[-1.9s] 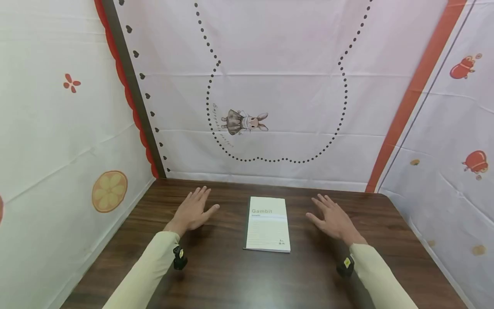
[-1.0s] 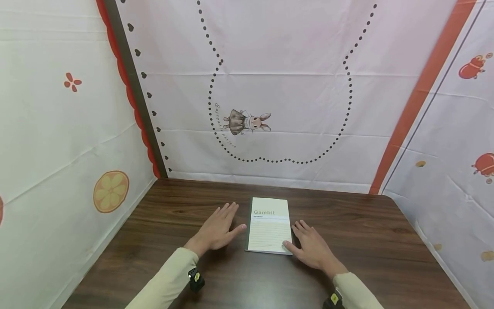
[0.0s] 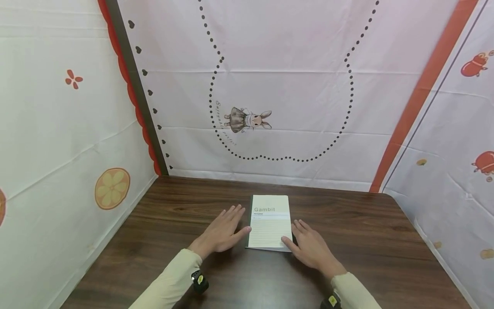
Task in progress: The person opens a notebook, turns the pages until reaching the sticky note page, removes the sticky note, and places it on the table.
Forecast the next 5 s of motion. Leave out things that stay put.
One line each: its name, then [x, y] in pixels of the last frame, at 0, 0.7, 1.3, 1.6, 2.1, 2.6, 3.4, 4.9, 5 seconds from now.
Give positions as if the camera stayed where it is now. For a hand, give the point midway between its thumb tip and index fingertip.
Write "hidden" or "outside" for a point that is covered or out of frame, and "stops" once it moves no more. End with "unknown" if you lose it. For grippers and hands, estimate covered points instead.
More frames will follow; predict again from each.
cream-covered lined notebook: [270, 222] [270, 221] [267, 219] [268, 220] [268, 220] [263, 219] [252, 218] [248, 220] [248, 220]
right hand: [285, 232] [282, 222] [269, 214] [264, 217] [259, 229] [271, 237] [275, 238] [281, 241] [281, 242]

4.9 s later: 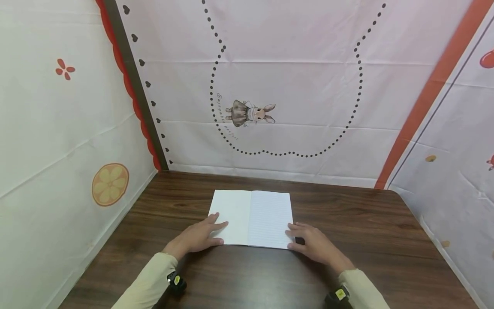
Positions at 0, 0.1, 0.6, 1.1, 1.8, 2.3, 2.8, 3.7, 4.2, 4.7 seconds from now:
left hand: [222, 234] [222, 233] [222, 233] [222, 233] [221, 230] [233, 219] [266, 226] [284, 245] [280, 237] [272, 222]

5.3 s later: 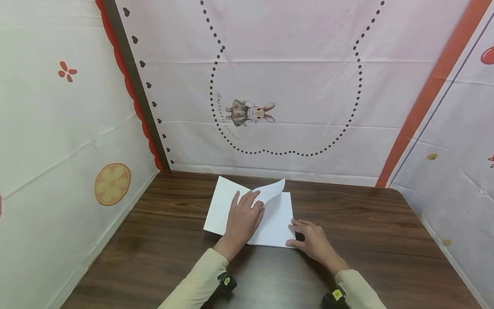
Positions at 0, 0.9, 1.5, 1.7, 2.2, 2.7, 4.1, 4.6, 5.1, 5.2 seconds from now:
left hand: [258, 208] [214, 210] [206, 221] [205, 224] [205, 229] [215, 225] [219, 231] stops

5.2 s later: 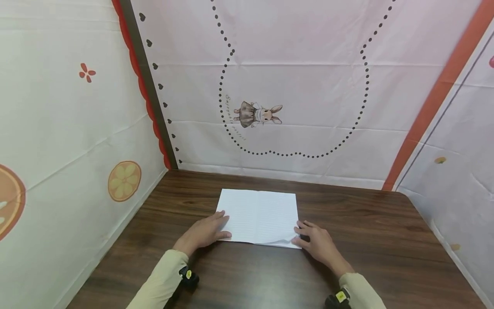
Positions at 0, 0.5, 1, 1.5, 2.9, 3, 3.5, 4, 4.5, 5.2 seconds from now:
left hand: [226, 227] [246, 218] [282, 236] [289, 244] [280, 220] [279, 217] [270, 208] [252, 203] [236, 207] [219, 220]

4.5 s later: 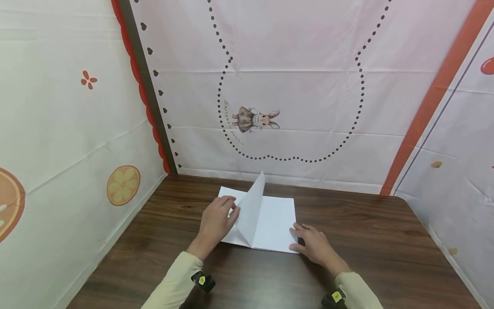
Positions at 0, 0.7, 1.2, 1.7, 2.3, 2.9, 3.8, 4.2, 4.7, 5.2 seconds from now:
left hand: [234, 210] [217, 224] [210, 231] [209, 235] [223, 229] [229, 235] [228, 234] unknown

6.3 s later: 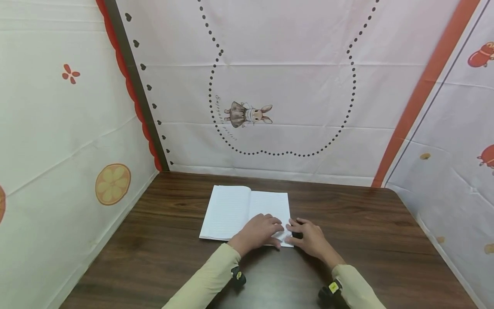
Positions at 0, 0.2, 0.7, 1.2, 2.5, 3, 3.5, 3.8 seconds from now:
left hand: [280, 239] [279, 238] [271, 226] [266, 215] [227, 209] [215, 217] [210, 224] [209, 227]

